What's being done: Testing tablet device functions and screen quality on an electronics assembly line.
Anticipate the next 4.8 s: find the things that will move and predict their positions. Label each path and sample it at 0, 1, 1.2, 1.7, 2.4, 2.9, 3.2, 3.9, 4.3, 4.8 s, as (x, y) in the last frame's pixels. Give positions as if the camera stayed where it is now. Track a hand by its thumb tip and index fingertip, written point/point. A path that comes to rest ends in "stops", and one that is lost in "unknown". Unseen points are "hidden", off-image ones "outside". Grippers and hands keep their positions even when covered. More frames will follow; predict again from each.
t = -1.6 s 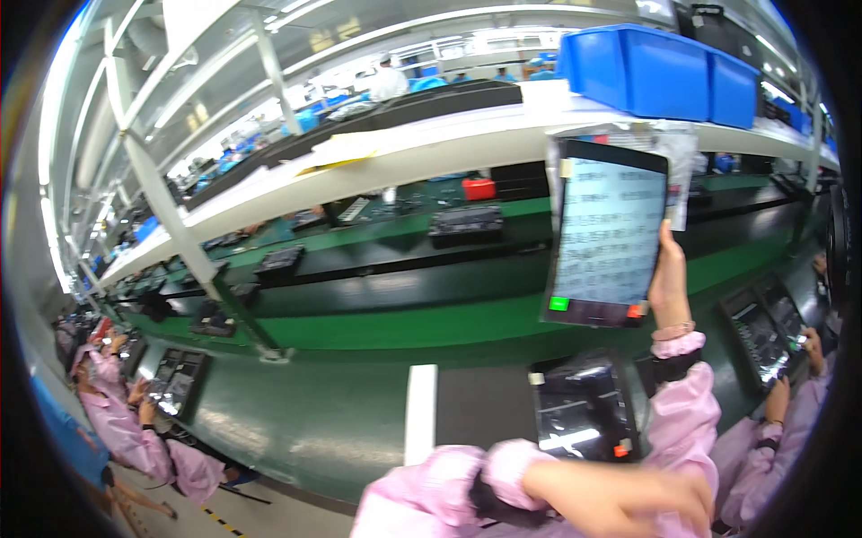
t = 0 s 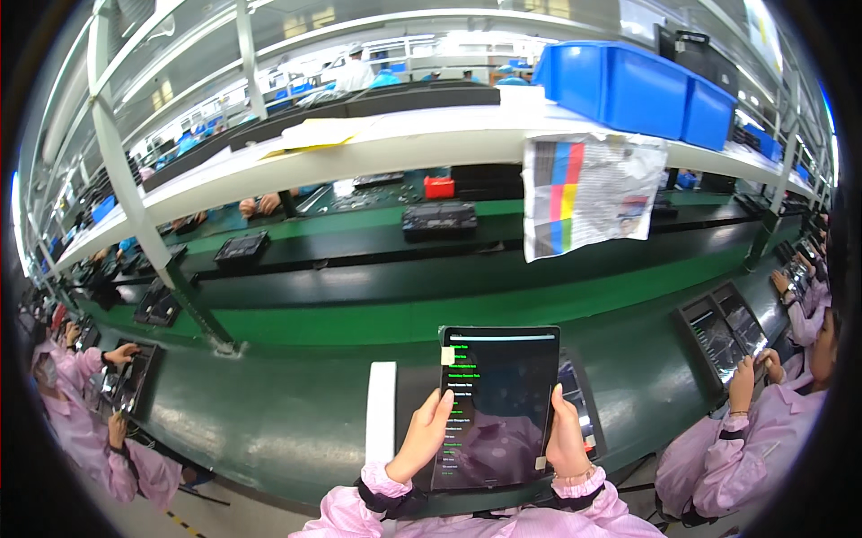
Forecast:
black tablet: (496, 409) (561, 338) (565, 339) (561, 331) (553, 323) (549, 324) (553, 326) (508, 380) (453, 409) (449, 413)
left hand: (449, 397)/(460, 397) (508, 437)/(503, 417) (509, 433)/(505, 413) (501, 426)/(499, 408) (494, 422)/(499, 409) (497, 422)/(501, 409) (496, 424)/(499, 412) (454, 409)/(454, 407) (388, 409)/(399, 394) (383, 471)/(368, 447)
right hand: (561, 389)/(534, 388) (662, 338)/(633, 344) (668, 340)/(635, 344) (668, 332)/(634, 329) (658, 322)/(626, 324) (657, 319)/(621, 322) (658, 319)/(621, 323) (595, 355)/(561, 358) (520, 387)/(508, 367) (493, 385)/(475, 388)

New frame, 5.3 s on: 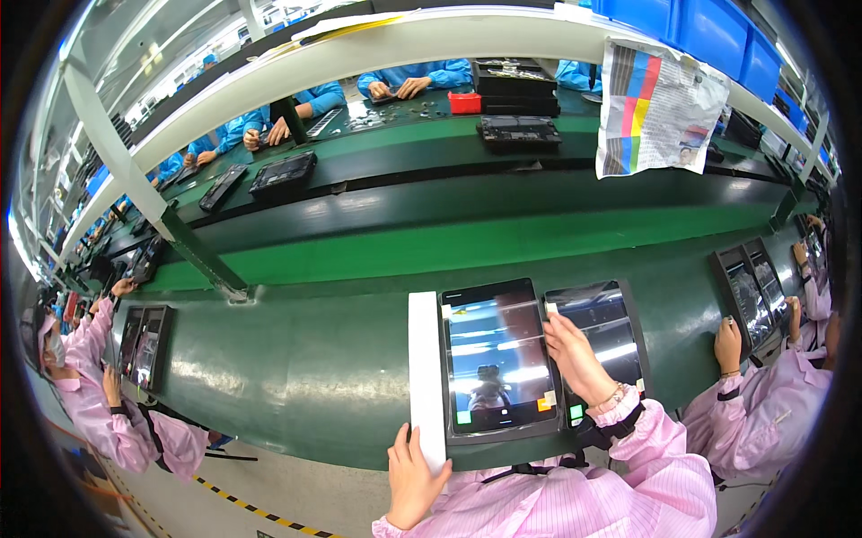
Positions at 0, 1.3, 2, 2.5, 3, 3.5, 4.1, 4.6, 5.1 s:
black tablet: (603, 334) (603, 334) (603, 334) (603, 334) (603, 334) (586, 366) (641, 346) (704, 310) (708, 319)
white foam strip: (427, 383) (595, 373) stops
left hand: (451, 468)/(414, 433) (459, 415)/(436, 391) (487, 436)/(437, 403) (496, 453)/(449, 405) (493, 446)/(458, 417) (500, 445)/(462, 414) (513, 419)/(477, 374) (553, 371)/(570, 346) (532, 378)/(550, 355)
right hand: (556, 324)/(542, 321) (644, 359)/(642, 352) (640, 344)/(637, 351) (644, 329)/(641, 336) (641, 340)/(639, 343) (639, 325)/(627, 332) (687, 296)/(673, 302) (685, 297)/(674, 295) (709, 262)/(706, 244)

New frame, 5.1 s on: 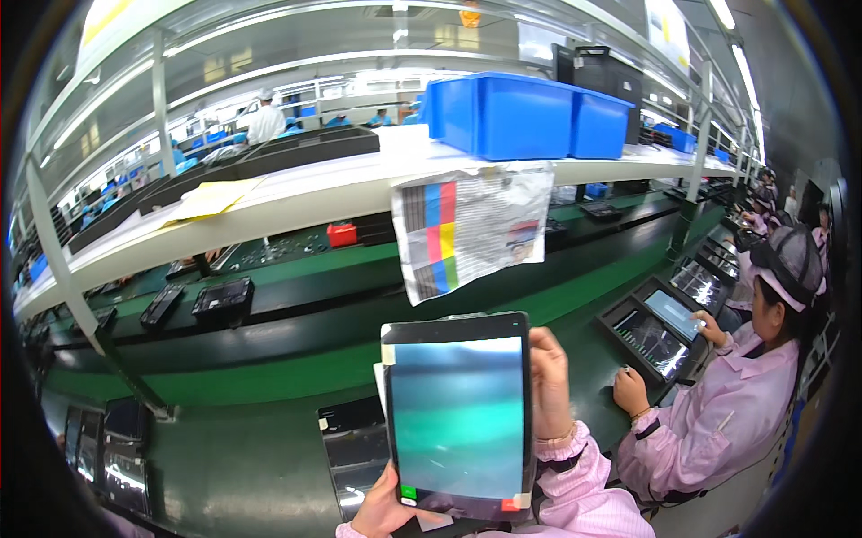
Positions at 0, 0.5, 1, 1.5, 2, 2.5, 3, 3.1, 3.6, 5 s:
black tablet: (458, 417) (451, 325) (455, 284) (456, 279) (446, 339) (448, 331) (453, 286) (460, 287) (458, 287) (466, 394)
left hand: (395, 474)/(413, 454) (383, 389)/(394, 359) (429, 366)/(391, 296) (426, 359)/(392, 290) (423, 378)/(408, 338) (418, 380)/(400, 353) (413, 368)/(407, 379) (415, 366)/(410, 378) (420, 367)/(416, 378) (428, 493)/(415, 459)
right hand: (529, 351)/(523, 337) (535, 306)/(493, 309) (515, 262)/(486, 260) (515, 257)/(485, 256) (515, 302)/(485, 310) (521, 301)/(493, 304) (516, 264)/(489, 265) (519, 265)/(492, 265) (522, 264)/(494, 264) (558, 387)/(539, 394)

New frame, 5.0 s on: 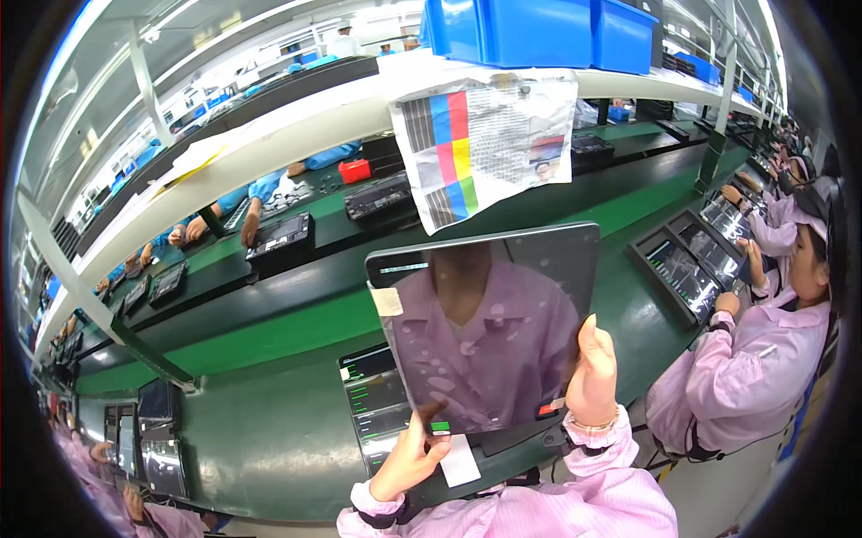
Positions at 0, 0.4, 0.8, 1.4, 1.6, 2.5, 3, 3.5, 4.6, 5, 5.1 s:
black tablet: (488, 334) (477, 331) (476, 332) (474, 329) (476, 335) (475, 371) (512, 374) (489, 368) stops
white foam strip: (458, 460) (458, 460) (458, 460) (458, 460) (458, 460) (458, 460) (424, 383) (446, 360) (537, 350) stops
left hand: (451, 446)/(436, 407) (446, 446)/(431, 415) (445, 446)/(430, 416) (442, 443)/(432, 422) (448, 445)/(433, 421) (403, 390)/(413, 362) (496, 471)/(478, 426) (491, 471)/(499, 438) (473, 458)/(479, 443) stops
right hand: (590, 327)/(569, 335) (585, 316)/(547, 331) (583, 315)/(547, 326) (583, 319)/(548, 323) (583, 319)/(541, 322) (560, 343)/(535, 324) (553, 332)/(536, 340) (511, 372)/(505, 342) (555, 372)/(545, 349) stops

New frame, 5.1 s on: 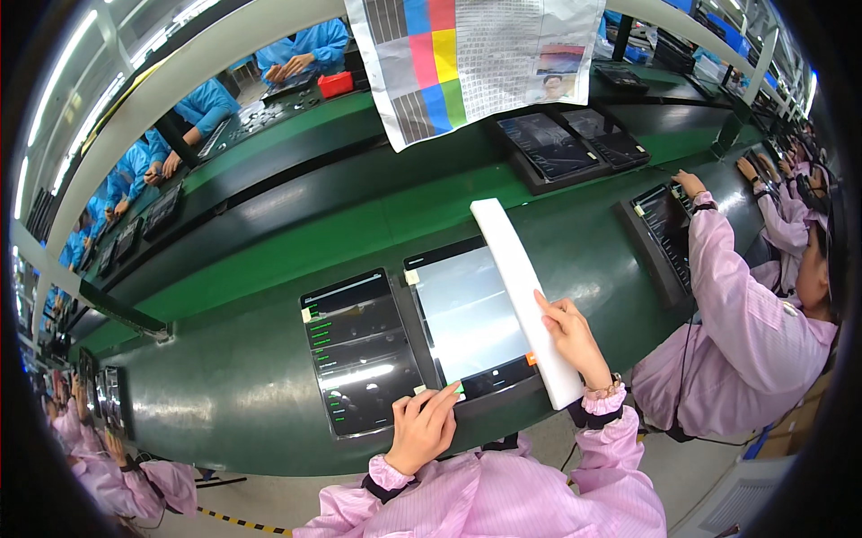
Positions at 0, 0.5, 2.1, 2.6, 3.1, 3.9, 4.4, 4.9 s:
black tablet: (361, 354) (361, 354) (236, 380) (181, 352) (164, 355) (167, 260) (123, 274) (123, 274)
black tablet: (471, 319) (471, 319) (303, 362) (209, 326) (190, 333) (210, 227) (154, 240) (154, 240)
white foam strip: (529, 301) (529, 300) (424, 327) (397, 331) (402, 342) (370, 353) (338, 369) (338, 369)
black foam tray: (415, 338) (415, 338) (261, 376) (193, 345) (175, 351) (190, 248) (141, 262) (141, 262)
left hand: (447, 415)/(456, 401) (444, 412)/(441, 392) (397, 430)/(366, 418) (285, 390)/(264, 394) (288, 381)/(272, 388) (247, 288)/(226, 301) (306, 354)/(277, 329) (329, 370)/(292, 340)
right hand: (547, 323)/(539, 297) (547, 320)/(538, 296) (446, 347)/(439, 319) (423, 350)/(415, 317) (430, 363)/(420, 330) (392, 390)/(381, 361) (375, 417)/(358, 397) outside

